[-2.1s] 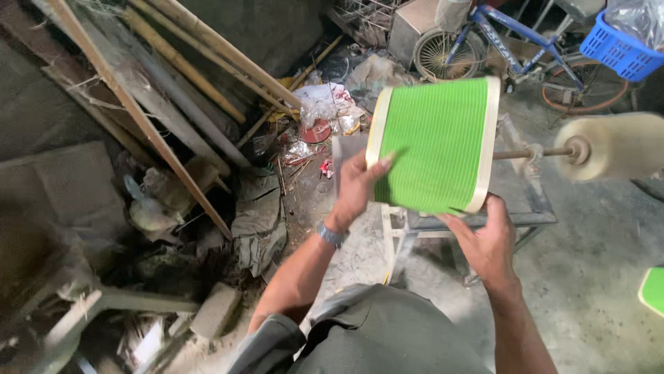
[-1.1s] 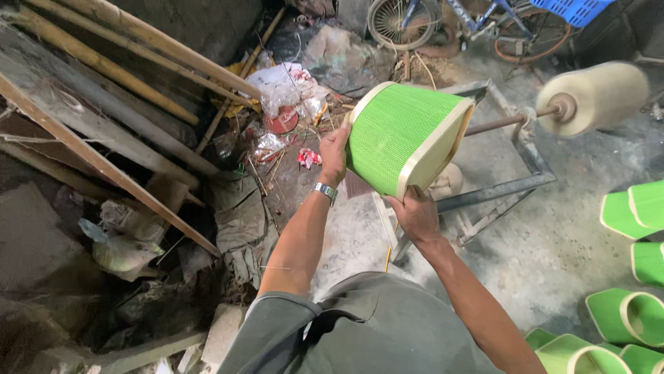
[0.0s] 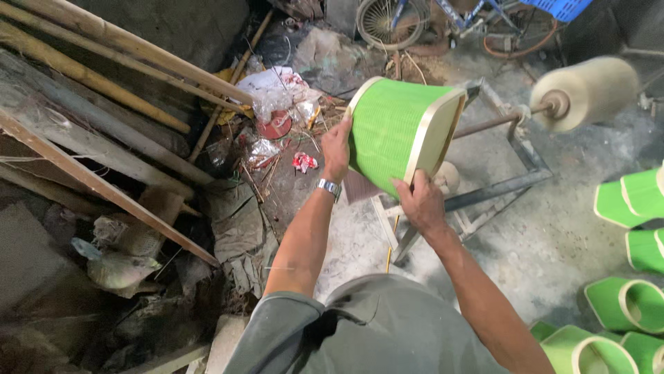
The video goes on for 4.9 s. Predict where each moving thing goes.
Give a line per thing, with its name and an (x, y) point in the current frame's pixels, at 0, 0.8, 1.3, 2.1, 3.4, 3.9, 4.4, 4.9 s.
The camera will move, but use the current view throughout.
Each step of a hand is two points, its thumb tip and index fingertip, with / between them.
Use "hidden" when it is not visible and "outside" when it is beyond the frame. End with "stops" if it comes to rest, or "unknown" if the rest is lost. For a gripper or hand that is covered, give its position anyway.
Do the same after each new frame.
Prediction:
green woven basket with cream rims: (405, 133) (407, 132) (408, 135) (410, 139) (401, 134) (394, 147) stops
left hand: (347, 118)/(353, 127) (351, 119)/(358, 139) (351, 123)/(357, 141) (352, 132)/(357, 147) (348, 127)/(347, 145) (343, 132)/(345, 146) (340, 141)/(339, 158) (336, 146)/(348, 151)
right hand: (395, 181)/(410, 177) (391, 188)/(413, 172) (391, 191)/(411, 179) (399, 185)/(416, 178) (394, 192)/(410, 183) (382, 201)/(400, 198) (384, 204)/(401, 193) (382, 202)/(399, 199)

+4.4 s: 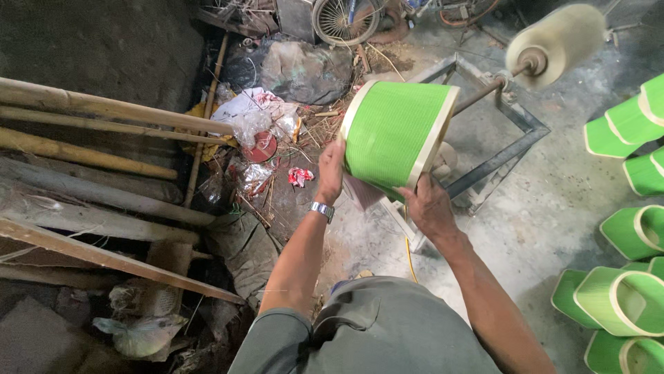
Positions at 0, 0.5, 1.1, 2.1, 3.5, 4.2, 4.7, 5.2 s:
left hand: (338, 142)/(340, 159) (335, 147)/(348, 150) (335, 148)/(350, 152) (339, 144)/(353, 159) (351, 149)/(358, 167) (350, 158)/(359, 162) (355, 158)/(363, 174) (355, 159)/(369, 166)
right hand: (400, 191)/(415, 176) (398, 189)/(413, 181) (400, 182)/(417, 175) (397, 201)/(426, 163) (410, 182)/(435, 149) (409, 188)/(427, 159) (418, 176)/(425, 161) (421, 175)/(441, 136)

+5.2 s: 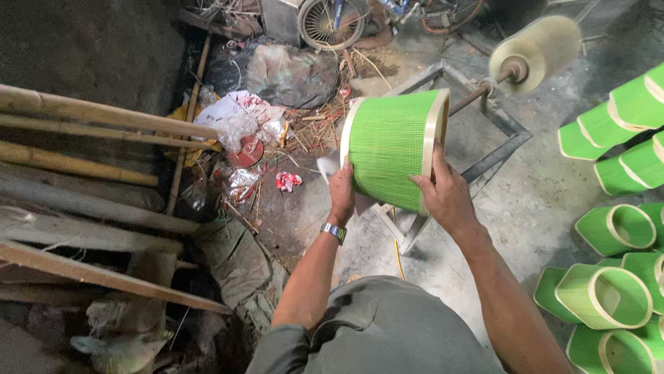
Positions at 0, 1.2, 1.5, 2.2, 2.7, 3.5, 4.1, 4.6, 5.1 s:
green woven basket with cream rims: (395, 149) (398, 146) (400, 156) (386, 147) (415, 210) (460, 181) (405, 142) (391, 140) (393, 143)
left hand: (350, 163)/(363, 170) (349, 152)/(359, 167) (350, 172)/(363, 170) (346, 157)/(359, 161) (364, 198)/(371, 192) (459, 241)/(455, 239) (391, 200)/(388, 202) (383, 199)/(381, 195) (397, 200)/(398, 193)
right hand: (417, 179)/(436, 141) (415, 193)/(428, 179) (415, 188)/(429, 165) (413, 190)/(431, 156) (423, 218)/(434, 177) (490, 218)/(486, 199) (466, 151)/(474, 116) (444, 150)/(451, 123) (447, 163)/(452, 134)

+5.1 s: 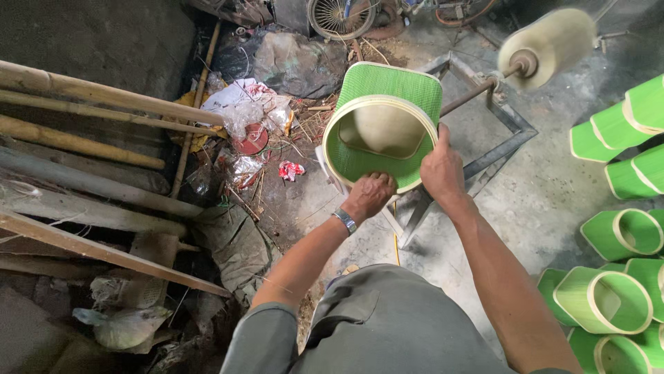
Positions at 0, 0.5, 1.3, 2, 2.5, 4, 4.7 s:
green woven basket with cream rims: (382, 130) (372, 123) (372, 126) (374, 128) (375, 122) (373, 123) (362, 126)
right hand: (434, 151)/(440, 122) (427, 146)/(432, 121) (422, 143)/(428, 104) (430, 140)/(432, 101) (433, 134)/(434, 110) (409, 154)/(437, 111) (404, 146)/(423, 110)

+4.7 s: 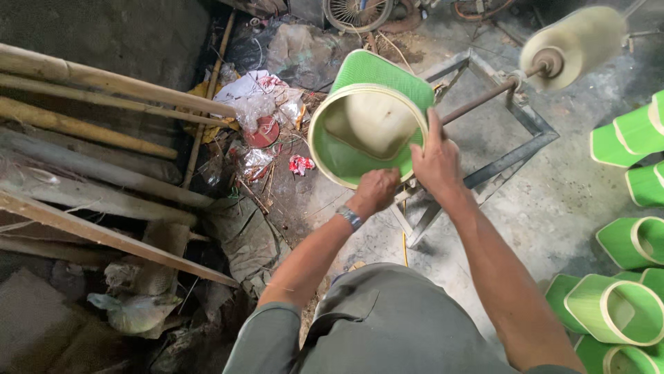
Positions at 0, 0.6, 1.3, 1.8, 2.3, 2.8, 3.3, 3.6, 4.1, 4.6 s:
green woven basket with cream rims: (370, 123) (384, 130) (377, 122) (374, 122) (391, 129) (385, 123) (465, 130) (511, 159) (635, 250) outside
left hand: (392, 183)/(393, 181) (394, 187)/(399, 180) (381, 182)/(383, 174) (392, 182)/(394, 167) (408, 189)/(411, 178) (401, 190)/(404, 182) (437, 170)/(438, 175) (463, 159)/(472, 151) (580, 233)/(587, 224) outside
right hand: (413, 145)/(433, 108) (438, 140)/(443, 105) (433, 133)/(435, 93) (429, 144)/(442, 107) (443, 149)/(456, 110) (419, 127)/(437, 76) (577, 214)/(567, 203) (587, 280)/(585, 262) outside outside

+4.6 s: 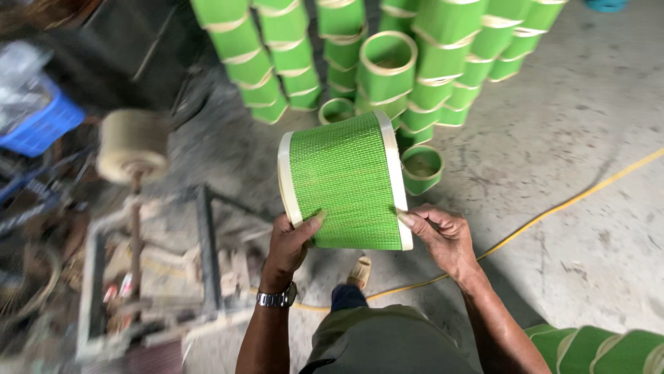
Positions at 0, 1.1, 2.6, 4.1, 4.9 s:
green woven basket with cream rims: (344, 183) (372, 92) (452, 99) (464, 82) (461, 106)
left hand: (316, 220)/(325, 208) (335, 132)/(344, 131) (406, 131)/(410, 134) (408, 79)/(422, 70) (421, 88)/(435, 86)
right hand: (405, 220)/(402, 214) (437, 109)/(438, 118) (509, 121)/(521, 126) (526, 147)/(506, 146) (495, 165)/(495, 168)

